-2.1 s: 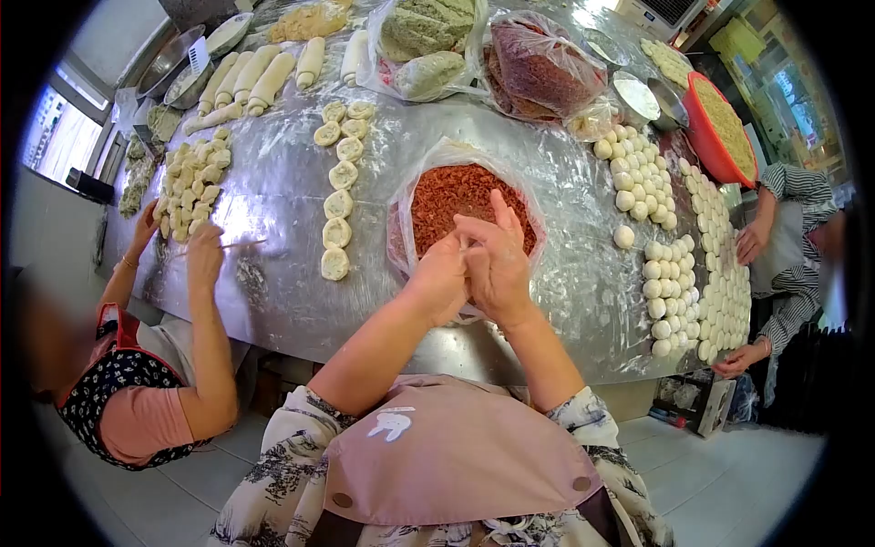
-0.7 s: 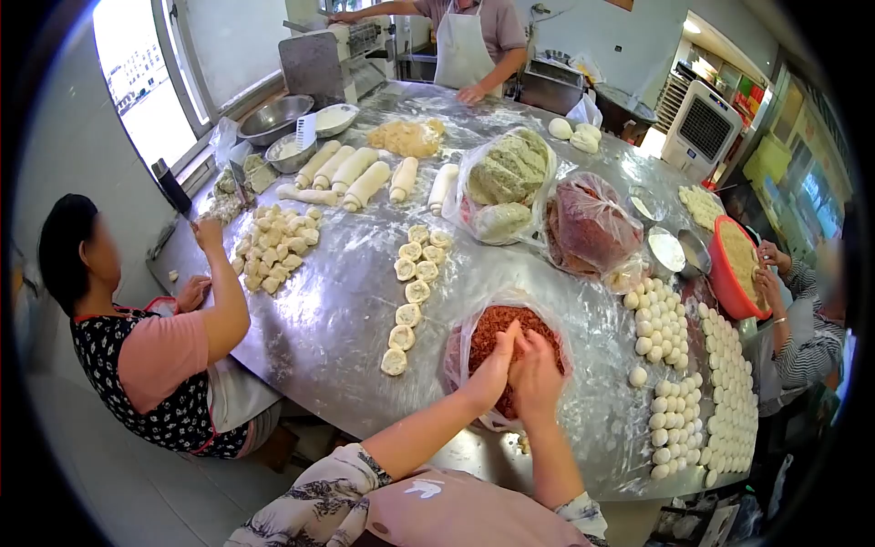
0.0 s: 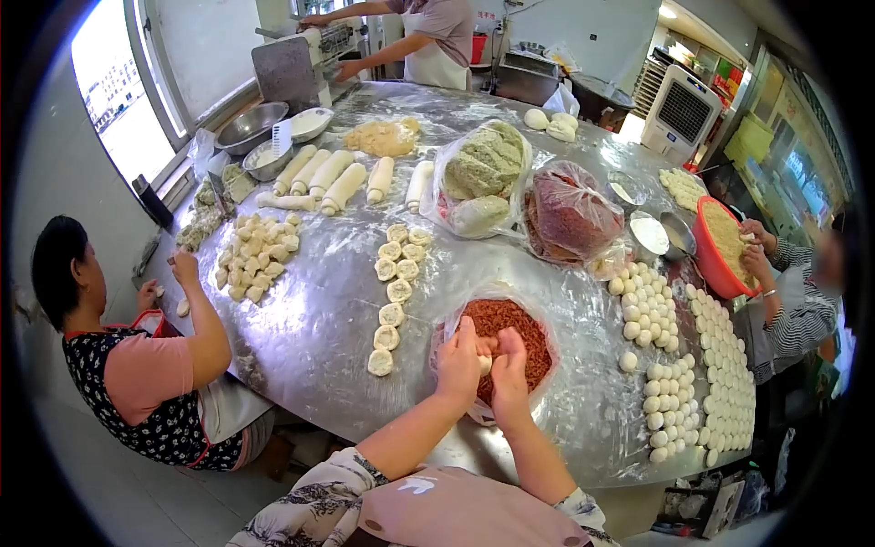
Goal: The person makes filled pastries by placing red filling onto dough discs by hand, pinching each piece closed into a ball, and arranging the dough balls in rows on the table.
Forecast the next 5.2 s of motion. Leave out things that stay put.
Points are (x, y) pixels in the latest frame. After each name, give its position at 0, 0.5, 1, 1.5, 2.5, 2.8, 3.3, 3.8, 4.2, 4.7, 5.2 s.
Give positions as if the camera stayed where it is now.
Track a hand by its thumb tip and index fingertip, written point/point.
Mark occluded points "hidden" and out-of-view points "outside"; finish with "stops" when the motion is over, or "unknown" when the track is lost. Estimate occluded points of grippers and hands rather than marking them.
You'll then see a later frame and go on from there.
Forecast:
white dough piece: (484, 364) (482, 367) (512, 387) (513, 394) (495, 367) (503, 374) (592, 373) (629, 399) (633, 386) (627, 375) (629, 371)
left hand: (466, 321)/(491, 342) (475, 336)/(498, 355) (497, 357)/(528, 358) (509, 369)/(529, 353) (497, 340)/(514, 343) (501, 343)/(518, 341) (485, 335)/(502, 332) (496, 336)/(505, 335) (487, 335)/(497, 333) (491, 346)/(502, 344) (481, 342)/(492, 340)
right hand: (508, 354)/(507, 331) (502, 368)/(487, 359) (538, 376)/(504, 379) (536, 374)/(499, 385) (508, 360)/(489, 352) (523, 356)/(496, 357) (612, 364)/(592, 362) (626, 389)/(620, 396) (626, 379)/(636, 384) (617, 372)/(633, 375) (619, 359)/(648, 360)

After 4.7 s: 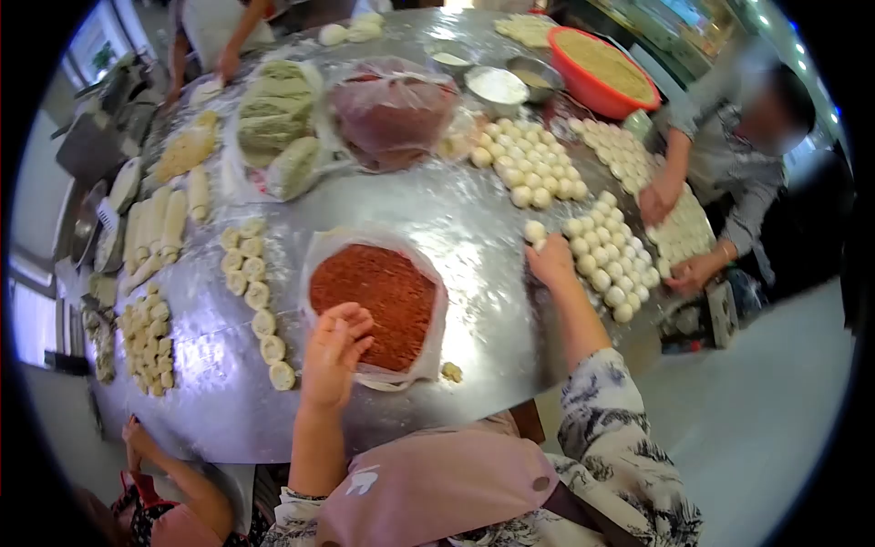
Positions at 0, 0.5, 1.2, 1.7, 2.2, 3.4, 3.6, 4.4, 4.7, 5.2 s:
white dough piece: (282, 375) (282, 375) (285, 374) (288, 374) (280, 365) (361, 318) (366, 317) (355, 306) (351, 303) (345, 315)
left hand: (341, 321)/(355, 308) (326, 325)/(341, 312) (259, 351)/(264, 340) (299, 380)/(275, 378) (277, 362)/(276, 345) (344, 295)/(367, 289) (348, 296)/(373, 288) (359, 293)/(370, 283) (350, 294)/(355, 282) (335, 302)/(360, 288)
right hand: (527, 248)/(549, 243) (520, 237)/(557, 222) (528, 239)/(552, 227) (349, 321)/(352, 291) (360, 331)/(352, 301) (365, 318)/(361, 303) (365, 318)/(357, 300) (369, 312)/(363, 290) (367, 303)/(368, 281) (342, 352)/(344, 281)

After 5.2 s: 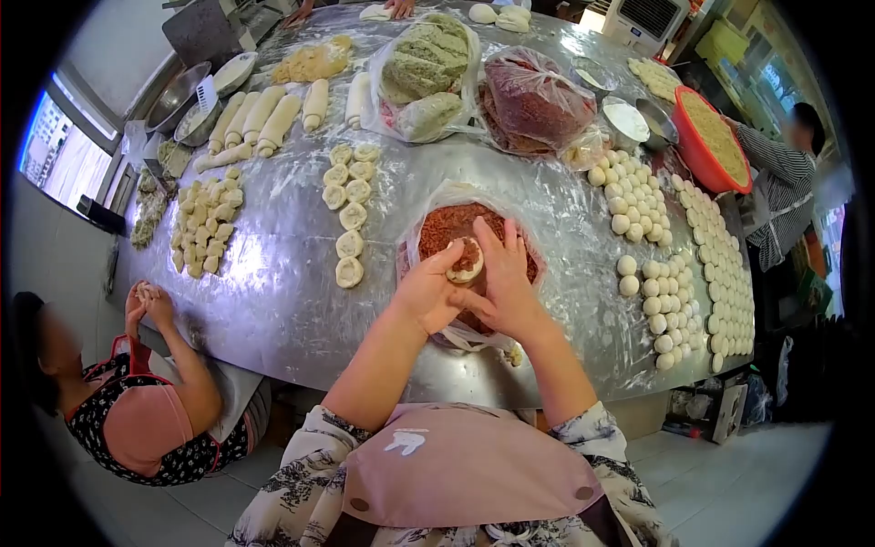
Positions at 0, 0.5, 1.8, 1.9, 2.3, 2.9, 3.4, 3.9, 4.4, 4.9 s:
white dough piece: (463, 260) (467, 271) (486, 265) (476, 261) (486, 277) (467, 278) (472, 285) (500, 286) (634, 306) (627, 305)
left hand: (464, 244)/(487, 241) (477, 253)/(497, 243) (440, 228)/(469, 214) (455, 234)/(481, 223) (477, 244)/(495, 249) (456, 245)/(473, 214) (473, 254)/(492, 255) (481, 261)/(505, 255) (483, 252)/(501, 247) (418, 250)/(441, 239)
right hand: (451, 292)/(479, 228) (468, 264)/(472, 247) (503, 233)/(486, 238) (489, 239)/(484, 222) (523, 233)/(500, 207) (491, 264)/(473, 265) (495, 269)/(467, 275) (495, 278)/(490, 263) (624, 301)/(640, 307) (626, 307)/(655, 299)

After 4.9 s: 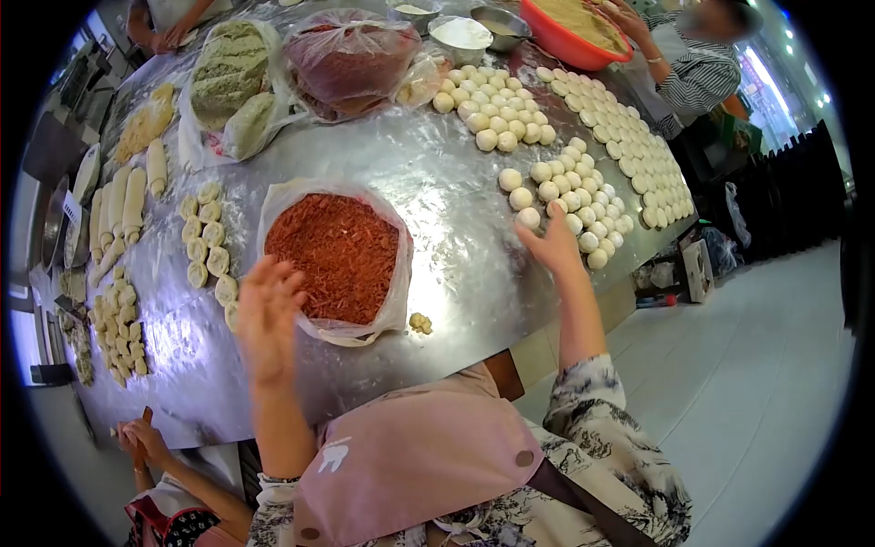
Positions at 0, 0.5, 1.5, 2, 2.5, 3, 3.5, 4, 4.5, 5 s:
white dough piece: (234, 317) (234, 317) (303, 281) (317, 279) (310, 276) (309, 275) (313, 276) (301, 275) (311, 286) (315, 280)
left hand: (246, 285)/(269, 258) (245, 331)/(226, 340) (300, 268)/(310, 258) (294, 256)/(315, 240) (292, 256)/(307, 245) (306, 256)/(312, 243) (313, 260)/(320, 241) (298, 256)/(313, 246) (332, 263)/(336, 245) (306, 257)/(328, 243)
right hand: (523, 225)/(555, 203) (367, 257)/(372, 224) (332, 259)/(335, 246) (321, 271)/(311, 247) (333, 251)/(321, 229) (322, 266)/(320, 254) (317, 241)/(318, 244) (302, 301)/(299, 236) (292, 283)/(295, 259) (297, 276)/(293, 243)

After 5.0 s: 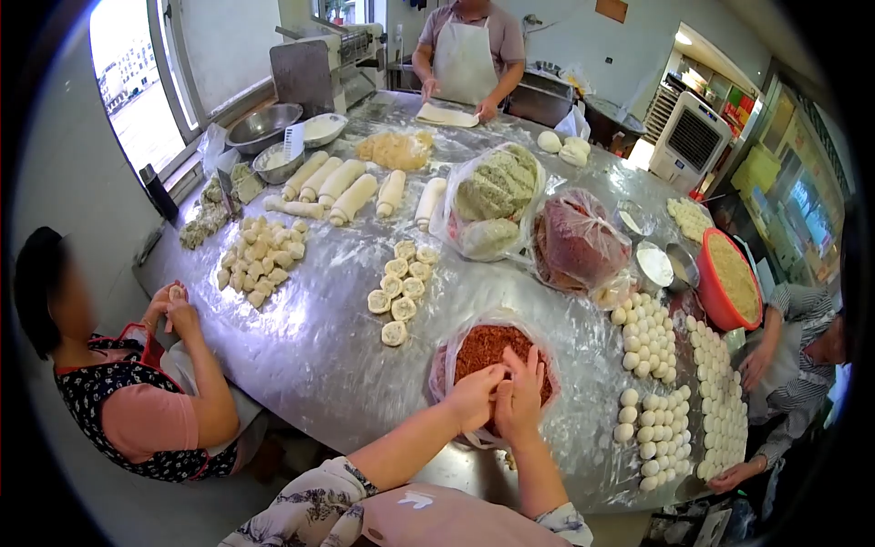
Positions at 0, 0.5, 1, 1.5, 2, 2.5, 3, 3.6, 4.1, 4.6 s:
white dough piece: (499, 387) (516, 377) (502, 393) (502, 379) (492, 373) (495, 382) (499, 392) (504, 387) (501, 392) (606, 438)
left hand: (499, 368)/(516, 370) (510, 377)/(521, 359) (480, 368)/(496, 335) (501, 359)/(512, 362) (477, 346)/(501, 335) (506, 369)/(516, 358) (498, 355)/(516, 365) (481, 350)/(519, 348) (489, 356)/(524, 359) (503, 359)/(526, 350)
right hand: (503, 378)/(507, 356) (544, 362)/(527, 347) (523, 367)/(501, 375) (523, 352)/(518, 328) (508, 372)/(493, 365) (522, 370)/(485, 378) (523, 377)/(490, 374) (532, 373)/(497, 385) (520, 379)/(492, 385) (604, 428)/(598, 430)

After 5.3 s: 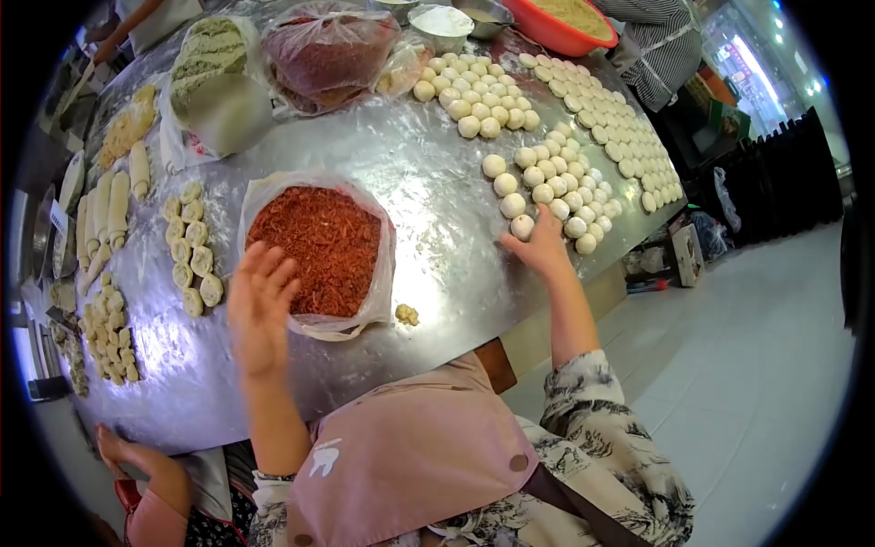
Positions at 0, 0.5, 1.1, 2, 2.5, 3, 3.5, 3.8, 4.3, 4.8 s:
white dough piece: (211, 290) (211, 290) (213, 280) (295, 269) (296, 276) (290, 270) (283, 263) (296, 268) (301, 282) (310, 248)
left hand: (235, 273)/(261, 244) (210, 302)/(205, 312) (216, 276)/(214, 293) (285, 255)/(300, 239) (280, 250)/(300, 236) (283, 249)/(299, 236) (279, 252)/(285, 240) (285, 254)/(303, 239) (290, 259)/(308, 234) (289, 257)/(301, 226)
right hand: (507, 235)/(543, 210) (331, 272)/(334, 240) (316, 295)/(316, 277) (292, 251)/(293, 242) (298, 268)/(285, 242) (304, 262)/(294, 238) (316, 266)/(301, 229) (291, 301)/(287, 232) (296, 264)/(293, 250) (328, 201)/(301, 209)

